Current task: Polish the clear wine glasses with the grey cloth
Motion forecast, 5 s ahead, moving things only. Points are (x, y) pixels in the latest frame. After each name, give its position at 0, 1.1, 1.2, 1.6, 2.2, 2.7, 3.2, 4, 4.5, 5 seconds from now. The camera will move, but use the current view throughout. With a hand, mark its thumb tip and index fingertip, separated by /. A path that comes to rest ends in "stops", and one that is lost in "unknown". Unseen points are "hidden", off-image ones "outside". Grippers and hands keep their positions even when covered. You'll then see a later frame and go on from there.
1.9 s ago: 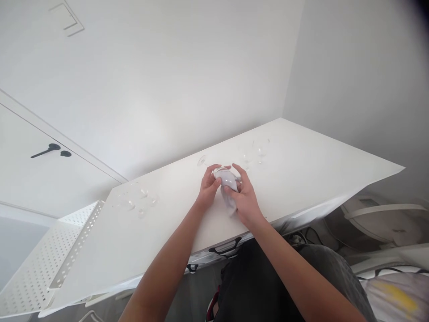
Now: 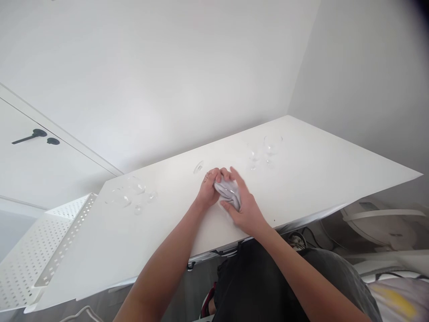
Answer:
grey cloth: (229, 191) (229, 185) (233, 183) (232, 184) (279, 186) (260, 182) (266, 192) (257, 184) (272, 196) (248, 172)
clear wine glass: (216, 180) (216, 177) (217, 177) (218, 177) (251, 177) (242, 181) (249, 191) (236, 173) (246, 186) (245, 182)
left hand: (215, 170)/(217, 184) (224, 181)/(227, 180) (223, 180)/(227, 179) (226, 176)/(229, 179) (233, 183)/(233, 171) (235, 175)/(231, 185) (250, 199)/(243, 205) (230, 184)/(232, 198) (242, 193)/(236, 208) (244, 197)/(241, 203)
right hand: (228, 198)/(226, 174) (228, 200)/(216, 181) (228, 199)/(218, 179) (231, 201)/(219, 179) (271, 174)/(269, 160) (258, 188)/(250, 166) (272, 197)/(256, 179) (268, 188)/(269, 174) (258, 189)/(256, 167) (241, 171)/(251, 161)

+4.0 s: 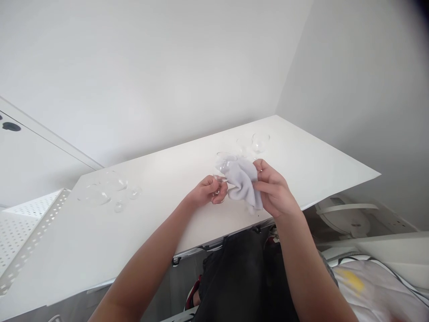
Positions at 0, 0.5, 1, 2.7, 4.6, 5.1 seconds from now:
grey cloth: (244, 182) (258, 194) (236, 170) (201, 157) hidden (204, 161)
clear wine glass: (224, 170) (234, 183) (233, 179) (201, 160) (206, 166) (204, 166)
left hand: (217, 181)/(220, 195) (229, 190)/(223, 205) (231, 194)/(228, 200) (209, 166)/(207, 176) (212, 169)/(209, 176) (212, 167)/(210, 177)
right hand: (254, 185)/(256, 172) (245, 186)/(244, 164) (230, 168)/(240, 158) (200, 151)/(200, 153) unknown

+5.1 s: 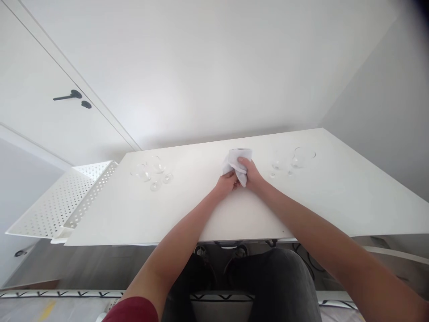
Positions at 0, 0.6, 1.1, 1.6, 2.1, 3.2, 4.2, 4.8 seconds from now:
grey cloth: (237, 164) (233, 165) (234, 165) (207, 191) (206, 204) (248, 219) (231, 208) (234, 214)
clear wine glass: (236, 168) (233, 167) (230, 169) (198, 185) (187, 196) (167, 257) (203, 208) (202, 201)
left hand: (243, 171)/(239, 180) (238, 171)/(237, 181) (220, 172)/(221, 173) (204, 176)/(207, 174) (207, 182)/(206, 187) (186, 202)/(185, 197) (202, 176)/(205, 179) (210, 182)/(202, 179)
right hand: (238, 157)/(235, 161) (234, 158)/(232, 171) (236, 158)/(233, 160) (204, 192)/(204, 186) (199, 202)/(202, 198) (252, 225)/(249, 203) (233, 198)/(234, 207) (227, 209)/(227, 212)

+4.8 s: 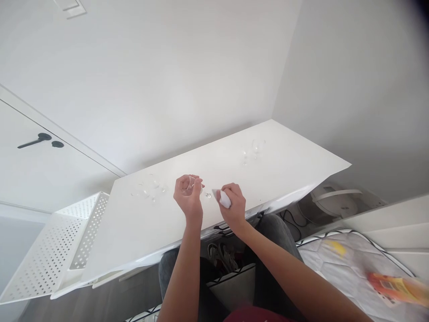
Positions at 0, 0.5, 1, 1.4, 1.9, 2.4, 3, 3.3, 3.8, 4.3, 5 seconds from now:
grey cloth: (223, 198) (231, 195) (264, 177) (264, 177) (263, 176) (265, 179) (266, 182) (267, 190) (211, 177) (213, 191) (212, 194)
clear wine glass: (198, 188) (228, 187) (269, 161) stops
clear wine glass: (144, 192) (144, 192) (144, 192) (144, 192) (144, 192) (144, 192) (146, 206) (164, 201) (186, 186) (195, 188) (196, 189)
left hand: (200, 180)/(194, 180) (225, 196)/(216, 181) (209, 198)/(206, 209) (208, 199)/(204, 210) (201, 199)/(189, 208) (150, 204)/(155, 206) (144, 210)/(151, 205) (154, 203)/(165, 199) (185, 186)/(186, 182) (191, 187)/(193, 184) (191, 186)/(194, 185)
right hand: (217, 196)/(217, 198) (232, 197)/(228, 192) (262, 168)/(263, 168) (262, 168)/(264, 169) (261, 170)/(269, 164) (263, 178)/(268, 177) (265, 178)/(268, 178) (267, 179)/(264, 183) (215, 178)/(216, 172) (216, 175)/(213, 178) (211, 182)/(210, 184)

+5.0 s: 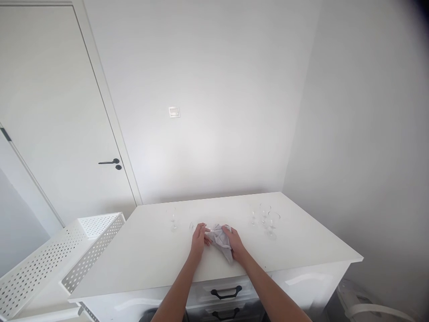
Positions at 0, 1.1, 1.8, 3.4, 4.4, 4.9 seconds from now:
grey cloth: (221, 240) (219, 241) (220, 240) hidden (237, 227) (230, 233)
clear wine glass: (208, 231) (211, 231) (211, 233) (221, 226) (216, 228) (218, 233)
left hand: (205, 226)/(207, 227) (212, 228)/(212, 229) (210, 231)/(211, 228) (213, 232)/(209, 223) (215, 235)/(214, 243) (215, 235)/(215, 245)
right hand: (222, 226)/(221, 229) (218, 243)/(219, 220) (222, 233)/(221, 222) unknown

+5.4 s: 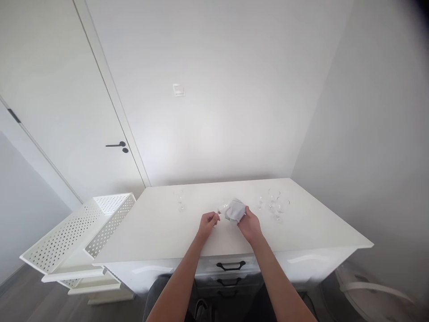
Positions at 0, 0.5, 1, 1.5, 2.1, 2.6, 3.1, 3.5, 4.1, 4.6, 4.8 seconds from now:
grey cloth: (235, 210) (225, 210) (224, 210) (225, 209) (220, 212) (210, 220) (213, 231) (235, 211) (229, 218) (223, 214) (221, 214)
clear wine glass: (222, 212) (222, 214) (221, 213) (221, 213) (217, 214) (206, 213) (204, 217) (207, 213) (214, 214) (211, 217) (211, 217)
left hand: (218, 215)/(219, 224) (220, 216)/(219, 226) (219, 219)/(216, 228) (219, 217)/(217, 227) (215, 215)/(216, 214) (207, 209)/(206, 208) (205, 210)/(206, 208) (202, 208)/(202, 209) (214, 213)/(210, 210) (204, 210)/(207, 215) (203, 210)/(207, 214)
right hand: (246, 206)/(235, 205) (235, 205)/(230, 204) (221, 205)/(223, 200) (222, 197)/(222, 199) (217, 205)/(218, 207) (205, 227)/(210, 225) (209, 230)/(212, 229) (233, 205)/(234, 206) (229, 204)/(227, 211) (222, 208)/(221, 217) (218, 213)/(217, 218)

